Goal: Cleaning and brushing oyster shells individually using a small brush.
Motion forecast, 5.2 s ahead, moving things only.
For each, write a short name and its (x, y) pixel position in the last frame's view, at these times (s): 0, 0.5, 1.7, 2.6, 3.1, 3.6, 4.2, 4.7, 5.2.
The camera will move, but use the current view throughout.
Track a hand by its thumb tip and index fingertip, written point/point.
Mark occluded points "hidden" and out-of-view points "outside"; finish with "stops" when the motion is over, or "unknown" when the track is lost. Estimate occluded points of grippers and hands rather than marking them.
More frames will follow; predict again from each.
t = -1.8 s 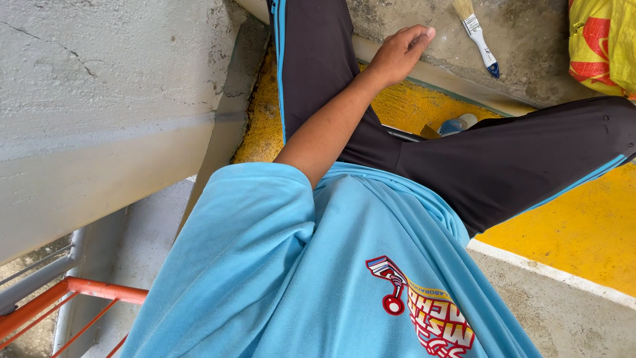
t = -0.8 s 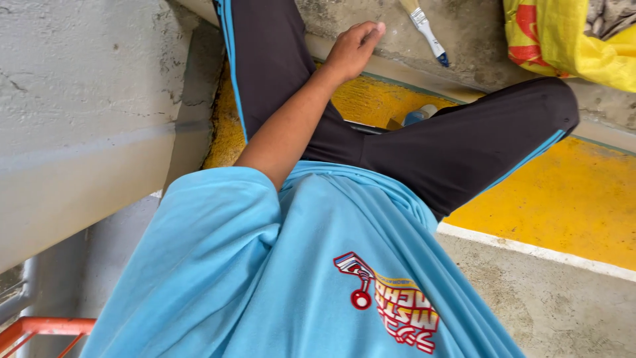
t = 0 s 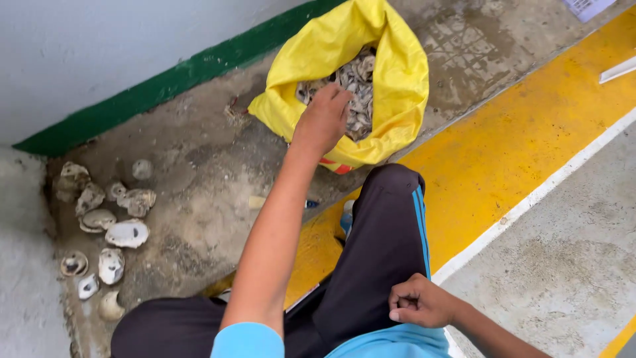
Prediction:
small paintbrush with white and blue handle: (273, 201) (273, 201) (273, 201) (273, 201) (273, 201) (273, 201) (272, 210) (249, 230) (252, 218)
small grey-white oyster shell: hidden hidden hidden hidden (255, 195) (203, 218) (204, 221) (226, 221) (221, 221)
left hand: (346, 109)/(350, 97) (341, 122)/(340, 103) (342, 115)/(338, 101) (342, 107)/(342, 84) (246, 208)/(244, 182) (212, 229)/(192, 201) (191, 218)/(196, 206) (207, 219)/(218, 208) (213, 220)/(215, 209)
right hand: (391, 317)/(401, 315) (373, 321)/(385, 325) (379, 311)/(387, 317) (376, 303)/(383, 308) (364, 235)/(343, 255) (276, 206)/(276, 197) (287, 216)/(278, 202) (269, 237)/(257, 238) (266, 230)/(254, 230)

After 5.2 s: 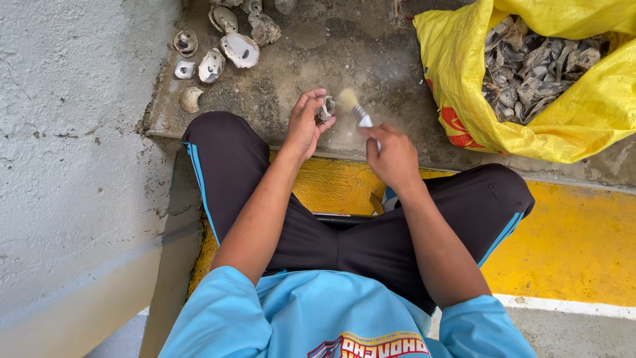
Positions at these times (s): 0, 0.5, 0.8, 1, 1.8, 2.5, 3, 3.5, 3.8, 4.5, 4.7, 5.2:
small paintbrush with white and blue handle: (365, 121) (349, 127) (360, 118) (369, 114) (381, 104) (373, 107) (374, 106) (390, 115) (392, 110) (405, 105) (393, 111) (397, 106)
small grey-white oyster shell: (326, 108) (329, 107) (332, 108) (334, 106) (335, 107) (336, 107) (337, 104) (338, 100) (336, 99) (344, 103) (340, 99) (336, 99)
left hand: (321, 102)/(327, 93) (315, 98)/(325, 90) (315, 98)/(328, 92) (317, 97)/(330, 91) (318, 96)/(337, 86) (322, 94)/(341, 83) (328, 96)/(338, 84) (332, 91)/(334, 102) (332, 90)/(336, 102) (341, 101)/(340, 84) (338, 99)/(337, 80) (318, 87)/(332, 85)
right hand: (371, 142)/(359, 135) (364, 145)/(351, 138) (371, 139)/(358, 129) (376, 136)/(363, 126) (380, 129)/(378, 118) (374, 132)/(371, 122) (372, 137)/(371, 121) (384, 124)/(385, 114) (407, 115)/(394, 106) (407, 108)/(403, 104) (400, 112)/(395, 107) (404, 109)/(399, 101)

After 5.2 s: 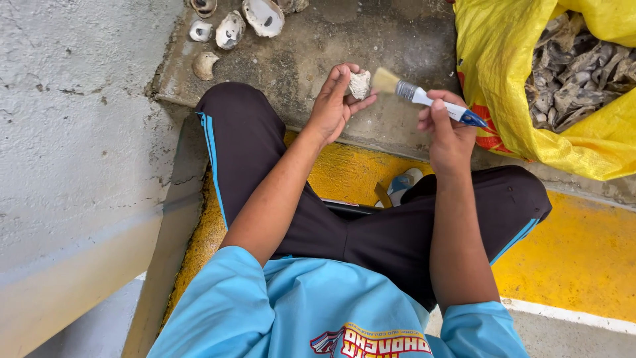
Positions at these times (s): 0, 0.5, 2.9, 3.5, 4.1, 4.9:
small paintbrush with white and blue handle: (425, 98) (413, 97) outside (495, 114) (494, 92) (530, 82)
small grey-white oyster shell: (360, 85) (355, 81) (390, 131) (398, 116) (410, 104) (404, 102)
left hand: (342, 70)/(357, 70) (338, 67)/(355, 70) (371, 119)/(387, 114) (372, 106)/(393, 103) (398, 103)/(404, 92) (413, 117)/(409, 93)
right hand: (434, 103)/(429, 94) (418, 102)/(416, 96) (629, 207)/(612, 188) (474, 129)/(479, 116) (483, 113)/(475, 96) (527, 87)/(523, 74)

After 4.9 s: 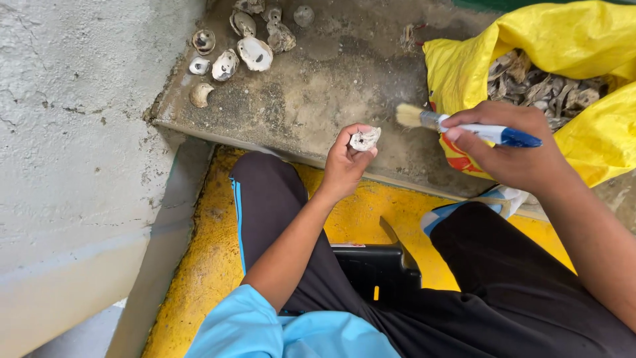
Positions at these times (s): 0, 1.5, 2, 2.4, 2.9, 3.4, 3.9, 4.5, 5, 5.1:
small paintbrush with white and blue handle: (457, 126) (441, 135) (427, 142) (407, 150) (416, 144) (423, 146) (422, 140) (412, 149) (429, 136) (424, 141)
small grey-white oyster shell: (365, 139) (364, 133) (364, 132) (377, 142) (378, 141) (383, 146) (378, 147) (378, 144) (379, 142) (381, 139)
left hand: (374, 153)/(368, 131) (359, 140)/(355, 124) (361, 140)/(359, 125) (360, 132)/(380, 129) (368, 138)/(379, 127) (369, 139)/(387, 133) (360, 136)/(388, 139) (358, 136)/(387, 140) (360, 135)/(385, 129) (365, 139)/(379, 123)
right hand: (455, 130)/(450, 119) (436, 143)/(435, 134) (421, 152)/(421, 141) (407, 165)/(401, 153) (409, 165)/(403, 153) (416, 156)/(416, 144) (416, 161)/(410, 151) (410, 167)/(406, 155) (419, 152)/(420, 138) (414, 155)/(417, 143)

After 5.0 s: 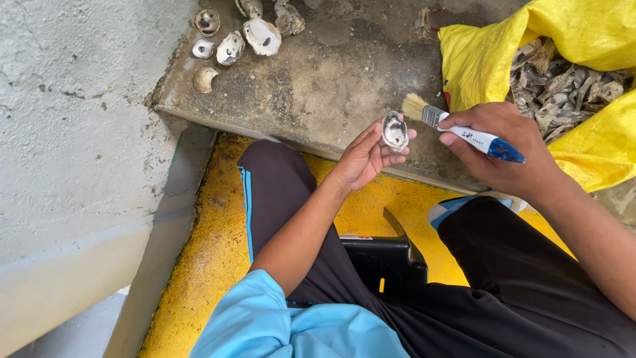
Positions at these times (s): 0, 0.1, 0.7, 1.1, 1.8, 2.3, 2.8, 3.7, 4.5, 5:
small paintbrush with white and blue handle: (454, 125) (447, 131) (452, 120) (452, 126) (443, 119) (455, 120) (431, 141) (452, 126) (445, 134) (433, 143)
small grey-white oyster shell: (395, 131) (397, 129) (389, 123) (387, 125) (389, 130) (393, 132) (392, 132) (392, 128) (408, 143) (403, 138)
left hand: (376, 123)/(401, 118) (381, 128)/(395, 112) (378, 128)/(381, 107) (388, 136)/(382, 110) (392, 145)/(383, 119) (395, 147)/(386, 121) (393, 144)/(385, 121) (389, 130)/(388, 113) (400, 145)/(403, 120) (395, 142)/(394, 118)
right hand: (441, 142)/(444, 127) (436, 146)/(440, 133) (442, 134)/(440, 124) (441, 138)/(443, 126) (435, 138)/(430, 131) (446, 131)/(439, 127) (430, 155)/(428, 141) (444, 140)/(444, 127) (436, 145)/(434, 136) (427, 155)/(425, 141)

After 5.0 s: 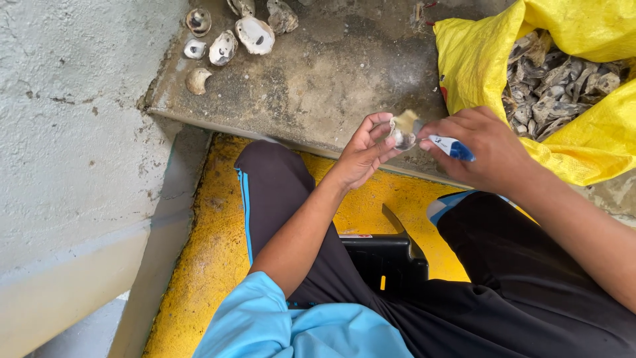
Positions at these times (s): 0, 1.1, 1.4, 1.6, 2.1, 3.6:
small paintbrush with white and blue handle: (432, 138) (440, 142) (436, 145) (427, 148) (440, 130) (446, 131)
small grey-white oyster shell: (402, 134) (400, 136) (397, 135) (396, 131) (395, 129) (387, 127)
left hand: (395, 139)/(394, 115) (387, 130)/(387, 120) (385, 129)/(388, 115) (385, 129)/(388, 114) (390, 133)/(385, 113) (382, 127)/(381, 107)
right hand: (427, 151)/(425, 137) (439, 156)/(426, 144) (437, 163)/(424, 149) (432, 166)/(419, 156) (436, 153)/(426, 143) (444, 146)/(435, 135)

